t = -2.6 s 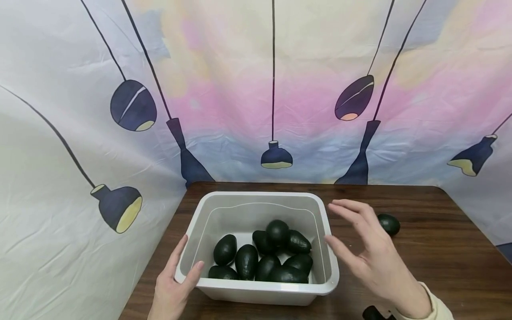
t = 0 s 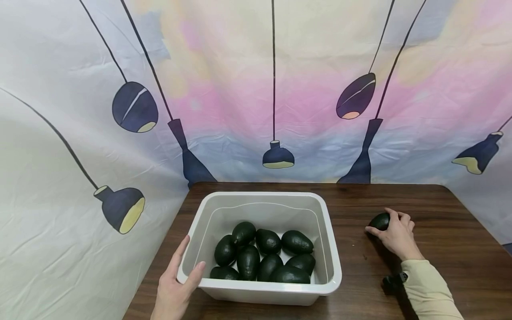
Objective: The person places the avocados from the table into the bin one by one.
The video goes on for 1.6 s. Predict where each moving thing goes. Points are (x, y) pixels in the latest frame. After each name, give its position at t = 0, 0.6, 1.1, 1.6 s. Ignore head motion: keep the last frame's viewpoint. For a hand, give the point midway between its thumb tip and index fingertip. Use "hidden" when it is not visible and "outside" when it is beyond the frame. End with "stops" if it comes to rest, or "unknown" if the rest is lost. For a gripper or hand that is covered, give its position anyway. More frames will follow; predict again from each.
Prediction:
dark green avocado: (381, 223) (382, 223) (382, 212) (377, 198)
right hand: (373, 219) (374, 219) (375, 206) (365, 193)

